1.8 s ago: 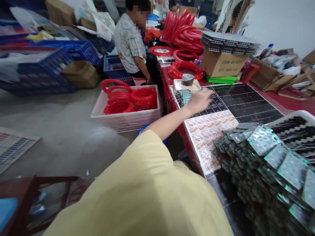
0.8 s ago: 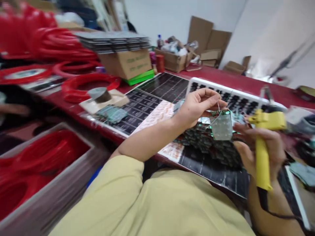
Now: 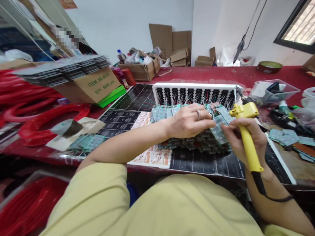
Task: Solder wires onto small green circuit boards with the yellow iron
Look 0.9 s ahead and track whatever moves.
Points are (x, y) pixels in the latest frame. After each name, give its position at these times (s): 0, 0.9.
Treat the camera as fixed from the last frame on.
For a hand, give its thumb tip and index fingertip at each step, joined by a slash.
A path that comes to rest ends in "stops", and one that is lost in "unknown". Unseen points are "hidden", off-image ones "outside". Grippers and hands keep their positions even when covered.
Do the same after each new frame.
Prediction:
yellow soldering iron: (247, 134) (258, 141)
small green circuit board with wires: (220, 130) (227, 132)
right hand: (222, 128)/(231, 127) (231, 131)/(242, 131)

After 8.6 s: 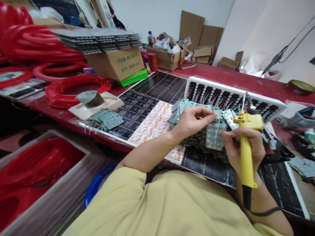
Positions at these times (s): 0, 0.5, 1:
yellow soldering iron: (246, 144) (252, 146) (247, 151)
small green circuit board with wires: (216, 135) (221, 140) (219, 143)
left hand: (223, 118)/(214, 120) (216, 144)/(221, 137) (225, 131)/(219, 131)

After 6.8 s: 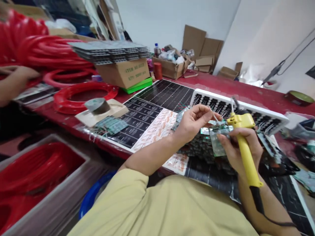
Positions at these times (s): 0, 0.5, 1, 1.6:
yellow soldering iron: (244, 143) (253, 142) (252, 143) (249, 144)
small green circuit board with wires: (220, 142) (231, 140) (232, 142) (228, 142)
left hand: (217, 114)/(212, 113) (239, 120)/(227, 125) (220, 132)/(224, 131) (229, 122)/(223, 125)
right hand: (218, 135)/(231, 136) (229, 134)/(241, 137) (230, 135)/(241, 138) (227, 136)/(238, 139)

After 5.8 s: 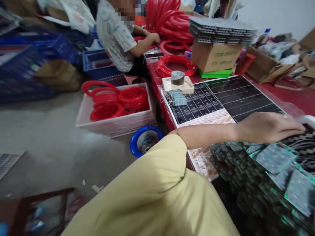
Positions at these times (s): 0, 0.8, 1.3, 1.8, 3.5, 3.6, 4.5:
small green circuit board with wires: (179, 99) (220, 108) outside hidden (290, 176) (288, 175) (287, 174)
left hand: (290, 130)/(294, 133) (211, 108)/(220, 99) outside unknown

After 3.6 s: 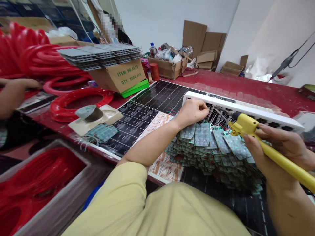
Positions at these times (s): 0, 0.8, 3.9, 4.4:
small green circuit board with wires: (202, 134) (202, 134) (195, 125) (195, 125)
left hand: (206, 111)/(207, 114) (206, 110)/(207, 115) (134, 121)/(138, 118) (106, 138)/(102, 131)

